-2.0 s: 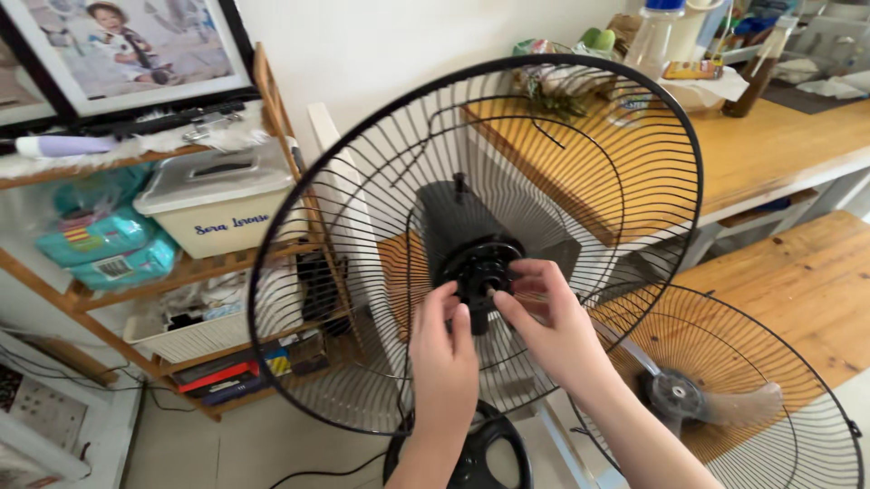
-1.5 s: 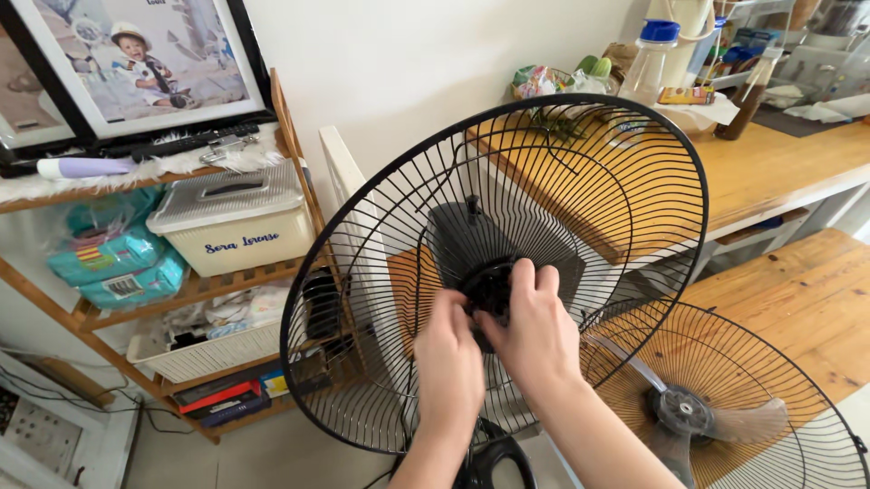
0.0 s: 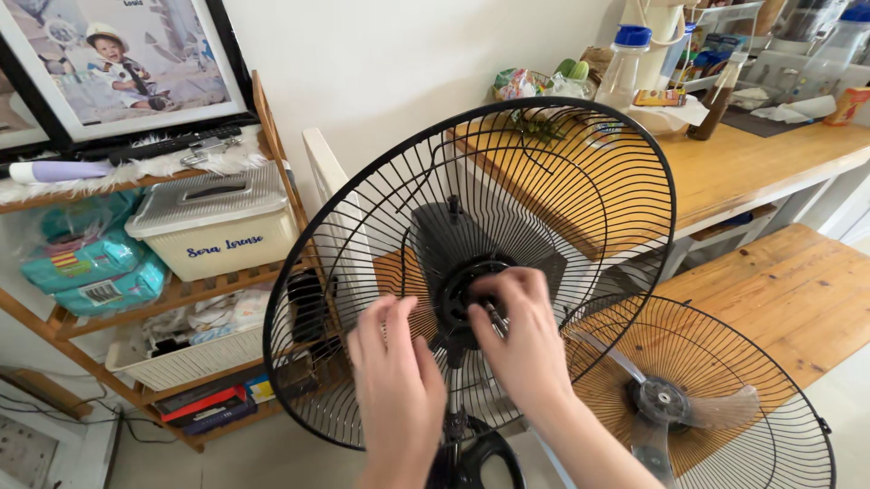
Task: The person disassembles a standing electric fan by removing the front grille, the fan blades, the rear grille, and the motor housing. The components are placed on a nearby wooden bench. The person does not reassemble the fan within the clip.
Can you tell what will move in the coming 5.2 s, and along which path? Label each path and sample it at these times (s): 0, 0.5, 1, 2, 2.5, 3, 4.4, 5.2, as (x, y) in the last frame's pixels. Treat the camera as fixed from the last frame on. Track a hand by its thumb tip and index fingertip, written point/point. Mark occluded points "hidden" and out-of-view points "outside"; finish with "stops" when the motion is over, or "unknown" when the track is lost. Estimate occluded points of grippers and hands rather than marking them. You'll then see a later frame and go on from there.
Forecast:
black wire rear fan grille: (473, 276) (470, 281) (473, 276) (478, 275) (475, 275) (476, 272) (465, 278) (479, 303)
left hand: (419, 340)/(409, 297) (419, 354)/(416, 298) (422, 342)/(432, 294) (427, 320)/(464, 257) (415, 333)/(458, 270) (428, 323)/(457, 269) (399, 294)/(411, 257) (380, 232)/(384, 197)
right hand: (473, 310)/(491, 283) (461, 312)/(493, 281) (462, 313)/(497, 280) (464, 329)/(475, 279) (468, 323)/(487, 280) (470, 329)/(483, 285) (470, 293)/(499, 284) (469, 314)/(508, 301)

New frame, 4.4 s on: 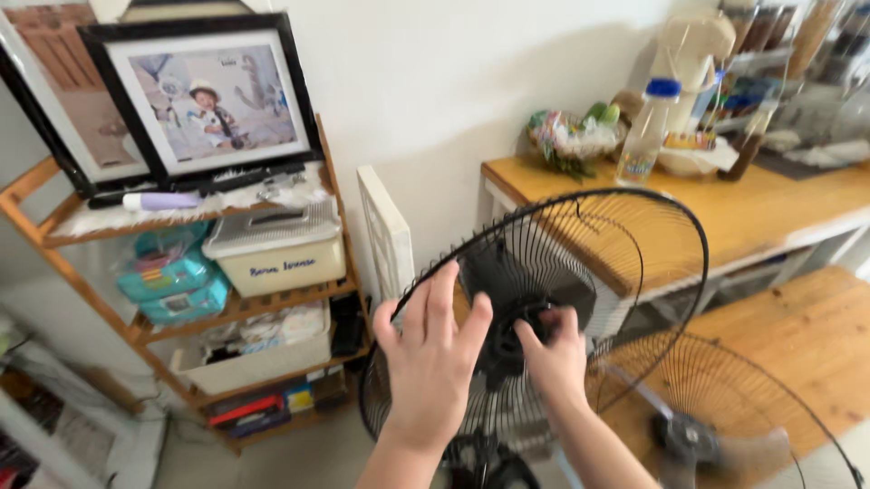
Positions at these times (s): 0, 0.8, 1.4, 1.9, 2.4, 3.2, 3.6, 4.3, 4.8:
black wire rear fan grille: (530, 315) (544, 339) (542, 323) (547, 326) (554, 328) (561, 336) (578, 353) (710, 430) (834, 488)
black plastic grille lock nut: (533, 327) (536, 338) (530, 339) (530, 341) (539, 342) (548, 352) (582, 383) (659, 426) (801, 480)
left hand: (470, 324)/(482, 295) (456, 273)/(461, 244) (451, 280)/(464, 244) (452, 286)/(463, 248) (453, 289)/(464, 251) (454, 300)/(467, 264) (457, 309)/(466, 276) (515, 348)/(524, 309) (605, 391)/(600, 364)
right hand: (517, 322)/(543, 316) (515, 342)/(550, 332) (507, 350)/(548, 322) (527, 327)/(540, 336) (530, 335)/(554, 336) (525, 370)/(551, 346) (551, 392)/(566, 363) (634, 429)/(622, 392) (771, 488)/(767, 464)

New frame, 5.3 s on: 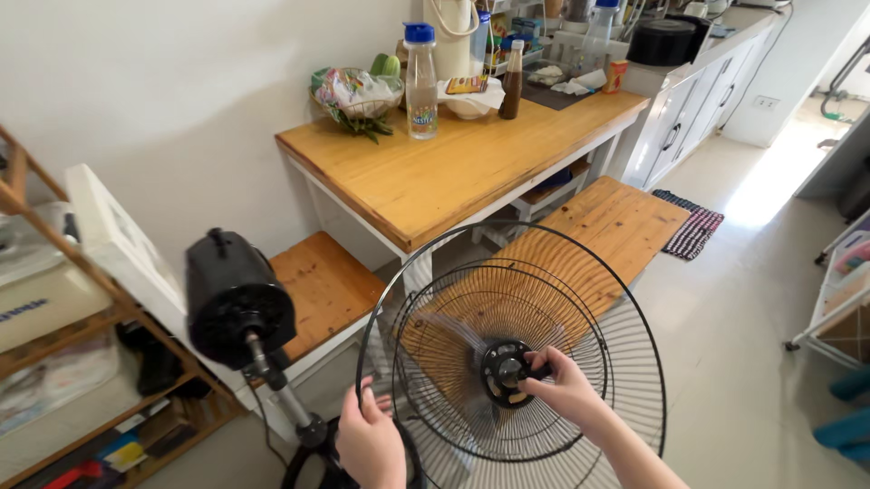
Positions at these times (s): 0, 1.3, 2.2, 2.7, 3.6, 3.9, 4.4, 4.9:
black plastic grille lock nut: (538, 367) (522, 380) (490, 389) (511, 388) stops
black fan motor housing: (239, 299) (239, 299) (239, 299) (239, 299) (239, 299) (266, 300) (255, 299) (257, 302)
left hand: (365, 391)/(372, 383) (409, 408)/(409, 413) (436, 417)/(403, 392) (268, 434)/(240, 418) (274, 398)/(277, 367) (284, 377)/(294, 368) (289, 374)/(295, 364) (283, 378)/(294, 373)
right hand: (524, 384)/(538, 374) (510, 393)/(512, 362) (472, 400)/(464, 366) (331, 396)/(334, 360) (259, 396)/(300, 346) (265, 389)/(303, 341) (261, 374)/(274, 357) (262, 382)/(272, 359)

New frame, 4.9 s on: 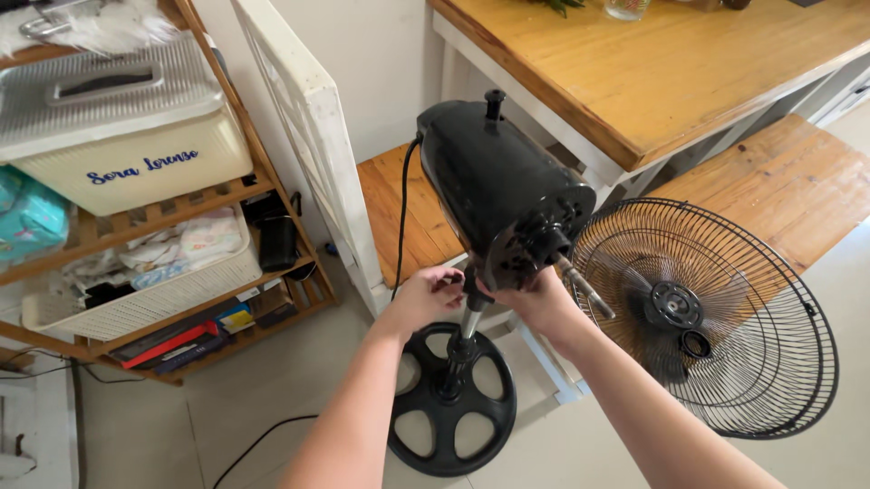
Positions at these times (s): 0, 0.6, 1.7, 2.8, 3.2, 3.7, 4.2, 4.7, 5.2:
small black screw knob: (447, 281) (461, 277) (458, 280) (459, 297) (460, 286) (458, 290) (454, 291) (458, 292) (442, 288)
left hand: (463, 284)/(470, 280) (466, 265)/(468, 266) (461, 269)/(462, 287) (465, 282)/(471, 292) (453, 284)/(461, 268) (456, 277)/(463, 272) (455, 272)/(467, 277) (460, 269)/(459, 295) (435, 268)/(446, 289)
right hand: (482, 289)/(483, 264) (488, 296)/(488, 277) (485, 297)/(487, 278) (489, 302)/(492, 285) (490, 296)/(494, 279) (486, 297)/(492, 277) (484, 297)/(486, 278) (491, 299)/(494, 278) (492, 296)/(496, 276)

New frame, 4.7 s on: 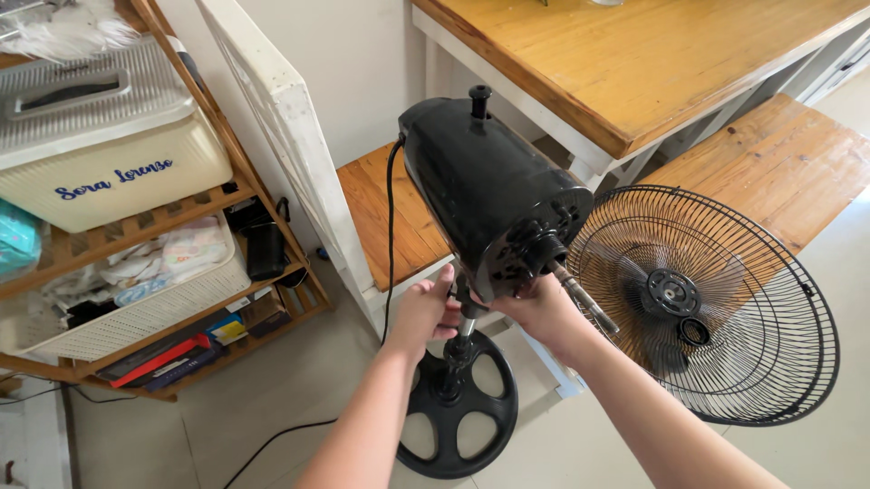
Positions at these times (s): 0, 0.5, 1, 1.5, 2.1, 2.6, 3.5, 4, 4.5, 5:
black fan motor housing: (492, 190) (500, 191) (505, 190) (529, 137) (652, 153) (630, 212) (470, 174) (421, 184) (408, 207) (407, 208)
small black screw knob: (447, 293) (430, 290) (451, 256) (440, 202) (546, 208) (555, 257) hidden hidden hidden hidden
left hand: (448, 270)/(448, 296) (423, 270)/(435, 291) (436, 226)/(466, 230) (477, 165)/(462, 193) (598, 184)/(562, 206) (587, 229)/(578, 243) (442, 177)/(454, 197) (401, 184)/(428, 208) (390, 208)/(419, 231) (403, 209)/(413, 223)
right hand: (480, 300)/(482, 278) (481, 297)/(483, 275) (495, 294)/(505, 262) (504, 260)/(505, 229) (602, 275)/(602, 237) (609, 312)/(608, 281) (486, 250)/(480, 233) (442, 242)/(442, 235) (425, 257)/(428, 247) (431, 253)/(431, 244)

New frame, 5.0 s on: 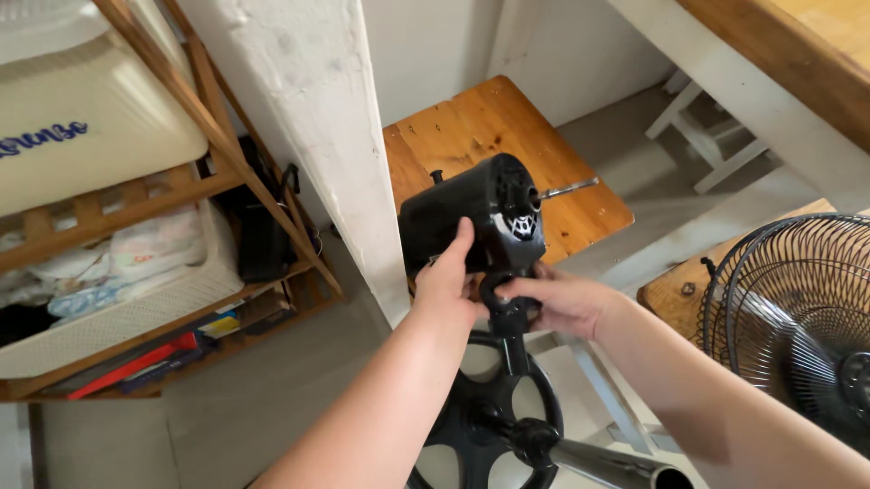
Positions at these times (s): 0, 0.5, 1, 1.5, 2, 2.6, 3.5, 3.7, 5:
black fan motor housing: (473, 220) (480, 209) (505, 206) (503, 205) (504, 202) (494, 212) (495, 206) (497, 203) (507, 202)
small black screw knob: hidden hidden (474, 241) (476, 248) (475, 254) (468, 348) (471, 291) (468, 289) (449, 277)
left hand: (465, 221)/(472, 236) (492, 223)/(476, 234) (522, 220)/(489, 234) (526, 243)/(487, 239) (506, 246)/(489, 251) (464, 324)/(467, 336) (467, 269)/(472, 277) (470, 245)/(472, 252) (429, 241)/(452, 270)
right hand: (503, 291)/(496, 268) (520, 267)/(506, 270) (538, 262)/(515, 259) (535, 250)/(518, 258) (550, 244)/(547, 254) (583, 295)/(571, 286) (549, 248)/(532, 261) (538, 243)/(526, 258) (543, 291)/(539, 247)

